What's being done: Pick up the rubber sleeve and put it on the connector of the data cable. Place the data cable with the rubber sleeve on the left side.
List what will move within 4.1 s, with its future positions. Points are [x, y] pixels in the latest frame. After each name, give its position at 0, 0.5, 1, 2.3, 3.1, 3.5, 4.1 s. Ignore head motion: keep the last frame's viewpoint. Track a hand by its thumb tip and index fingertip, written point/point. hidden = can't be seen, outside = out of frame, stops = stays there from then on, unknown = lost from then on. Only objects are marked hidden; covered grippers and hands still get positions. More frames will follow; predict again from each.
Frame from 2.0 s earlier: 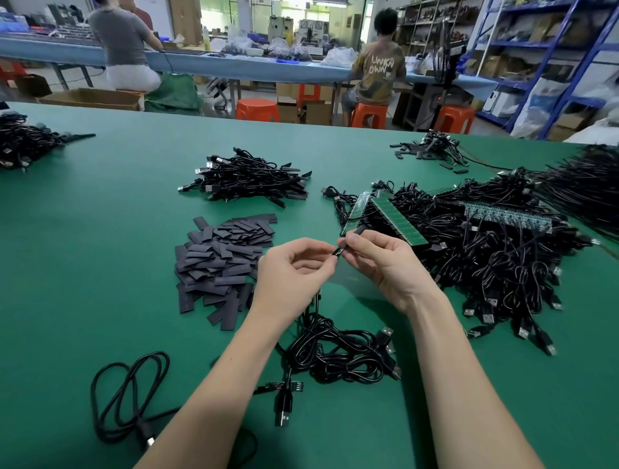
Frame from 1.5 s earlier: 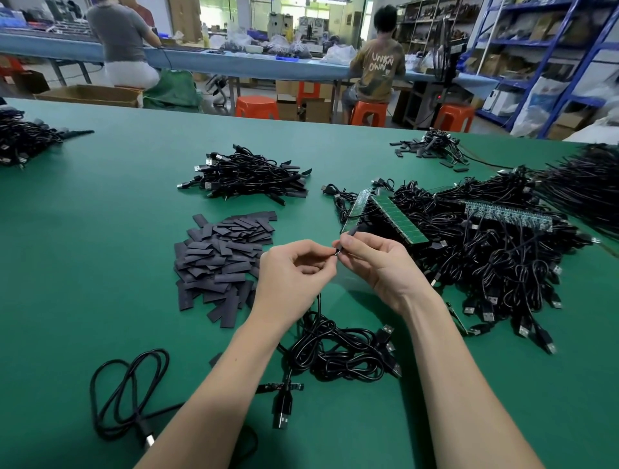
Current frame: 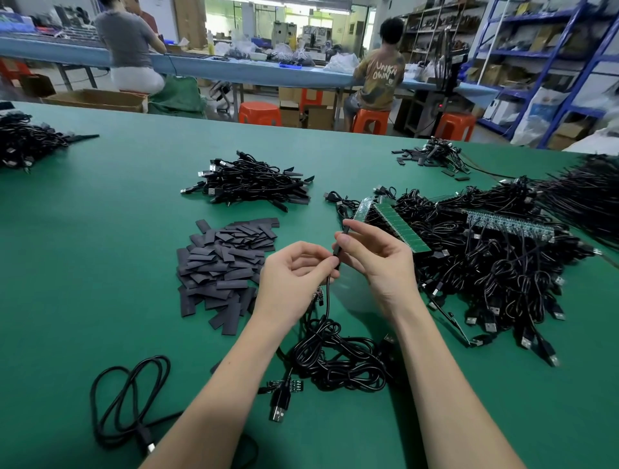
dark rubber sleeve: [341, 241] [336, 243] [333, 238] [353, 231] [319, 150] hidden hidden
black USB data cable: [309, 346] [310, 346] [310, 343] [307, 312] [272, 173] hidden hidden
left hand: [336, 262]/[331, 259] [332, 263]/[326, 260] [328, 260]/[323, 260] [348, 267]/[348, 274] [287, 161]/[284, 163] [244, 200]/[252, 196] [320, 205]/[316, 208]
right hand: [338, 240]/[342, 224] [331, 245]/[337, 226] [329, 243]/[334, 223] [361, 218]/[376, 209] [333, 245]/[321, 262] [327, 250]/[318, 265] [331, 252]/[324, 264]

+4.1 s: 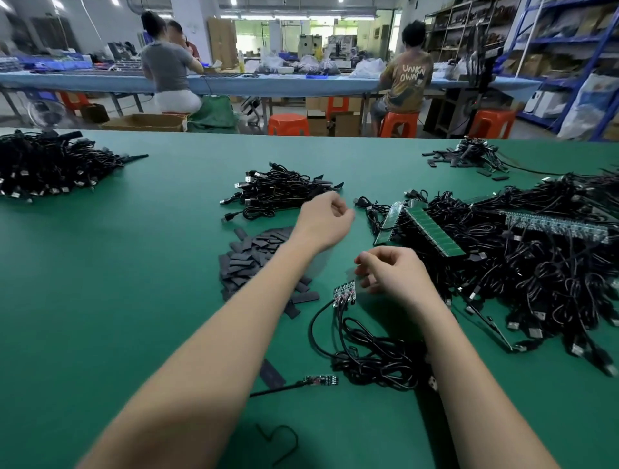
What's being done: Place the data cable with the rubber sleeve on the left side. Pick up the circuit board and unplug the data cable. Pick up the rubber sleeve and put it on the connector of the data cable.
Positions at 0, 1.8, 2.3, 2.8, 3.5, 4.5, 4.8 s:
dark rubber sleeve: hidden hidden hidden [332, 219] [389, 231] [386, 231] [392, 241]
black USB data cable: [382, 352] [385, 338] [382, 337] stops
black USB data cable: [370, 372] [373, 358] [370, 358] stops
small green circuit board: [344, 293] [370, 263] hidden hidden hidden hidden hidden
left hand: [350, 210]/[346, 213] [366, 265]/[369, 269] unknown
right hand: [362, 256]/[356, 267] [366, 249]/[366, 242] [300, 300]/[295, 279] [330, 228]/[337, 229] [374, 235]/[382, 227] [379, 234]/[383, 227] [391, 242]/[387, 241]

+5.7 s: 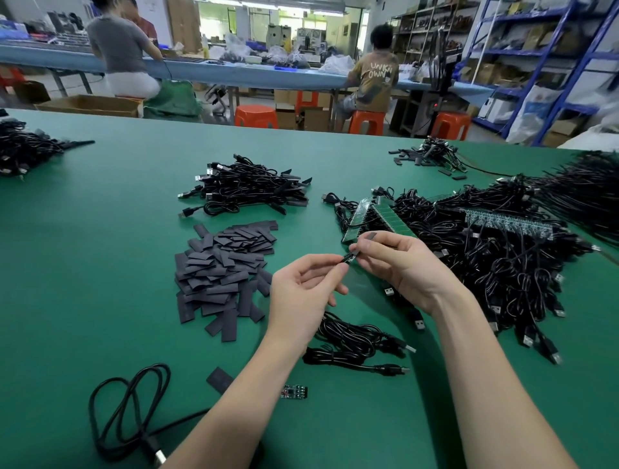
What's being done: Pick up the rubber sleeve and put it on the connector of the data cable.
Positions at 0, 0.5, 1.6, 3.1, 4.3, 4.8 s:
dark rubber sleeve: [365, 243] [360, 244] [357, 248] [333, 239] [342, 235] [369, 222]
black USB data cable: [348, 337] [347, 338] [348, 337] [345, 335] [348, 335] [354, 323]
left hand: [344, 269]/[343, 264] [347, 274]/[347, 271] [343, 269]/[340, 272] [330, 263]/[326, 266] [329, 264]/[329, 265] [354, 273]/[357, 282]
right hand: [360, 248]/[356, 244] [356, 249]/[353, 245] [352, 253]/[352, 252] [328, 246]/[330, 223] [337, 240]/[340, 219] [376, 210]/[380, 204]

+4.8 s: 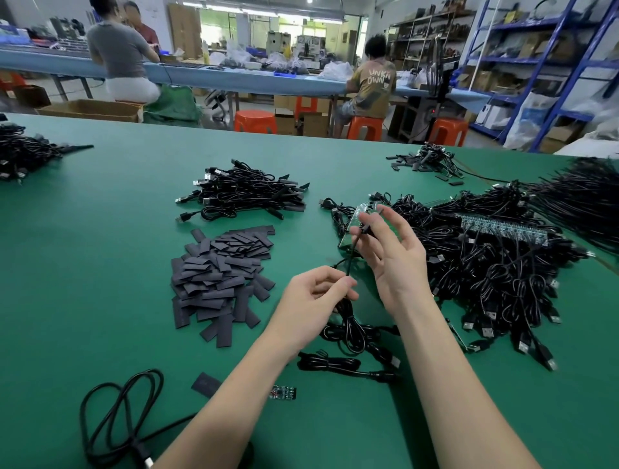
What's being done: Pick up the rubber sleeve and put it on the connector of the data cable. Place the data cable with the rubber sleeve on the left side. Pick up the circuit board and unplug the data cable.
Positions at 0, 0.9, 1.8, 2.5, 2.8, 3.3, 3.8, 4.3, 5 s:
dark rubber sleeve: [365, 227] [379, 219] hidden hidden hidden hidden hidden hidden hidden
black USB data cable: [350, 329] [312, 262] [254, 195] hidden hidden hidden hidden hidden hidden
black USB data cable: [339, 335] [339, 335] [339, 335] [339, 335] [339, 335] [339, 335] [353, 333] [355, 336] [348, 337]
black USB data cable: [329, 364] [329, 364] [329, 364] [329, 364] [329, 364] [329, 364] [345, 373] stops
small green circuit board: hidden [305, 298] [305, 298] [305, 298] [305, 298] [313, 296] [328, 260] [329, 260] [339, 265]
left hand: [349, 278]/[353, 287] [326, 209]/[336, 217] [265, 214]/[253, 210] [291, 205]/[285, 210] [319, 235]/[314, 246] [306, 255]/[315, 272] [325, 263]/[317, 263] [329, 266]/[334, 262] [329, 264]/[335, 265]
right hand: [371, 216]/[376, 210] [330, 259]/[311, 280] [327, 268]/[311, 278] [320, 272]/[309, 282] [318, 280]/[320, 285] [306, 296]/[307, 289] [334, 275]/[332, 259] [329, 263]/[328, 258] [336, 261]/[334, 256]

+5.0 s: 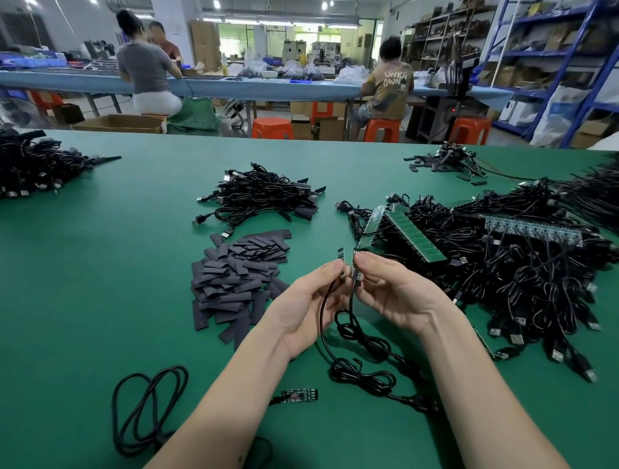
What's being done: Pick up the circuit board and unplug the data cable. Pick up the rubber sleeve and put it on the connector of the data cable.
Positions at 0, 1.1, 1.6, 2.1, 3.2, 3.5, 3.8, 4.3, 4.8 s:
dark rubber sleeve: hidden hidden hidden [315, 225] [368, 294] [367, 291] [371, 246] [372, 241] [372, 241]
right hand: [352, 264]/[351, 259] [296, 246]/[290, 248] [280, 282]/[281, 274] [307, 239]/[316, 236] [370, 294]/[362, 281] [367, 295]/[371, 293] [361, 257]/[373, 252] [368, 242]/[366, 238] [364, 245]/[366, 240]

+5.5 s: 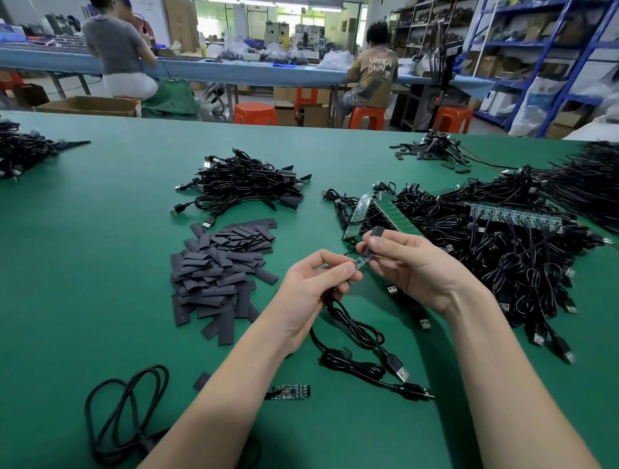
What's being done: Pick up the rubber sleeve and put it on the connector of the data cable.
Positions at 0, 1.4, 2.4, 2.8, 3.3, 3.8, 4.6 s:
dark rubber sleeve: [373, 239] [365, 240] [359, 246] [355, 249] [356, 248] [356, 250] [350, 241]
left hand: [355, 269]/[352, 268] [350, 267]/[348, 267] [349, 267]/[346, 264] [348, 267]/[340, 267] [345, 266]/[342, 268] [346, 270]/[341, 271] [342, 263]/[338, 261]
right hand: [371, 241]/[364, 239] [360, 245]/[355, 246] [355, 247]/[349, 250] [351, 249]/[345, 254] [353, 246]/[348, 253] [350, 255]/[348, 258] [343, 245]/[350, 222]

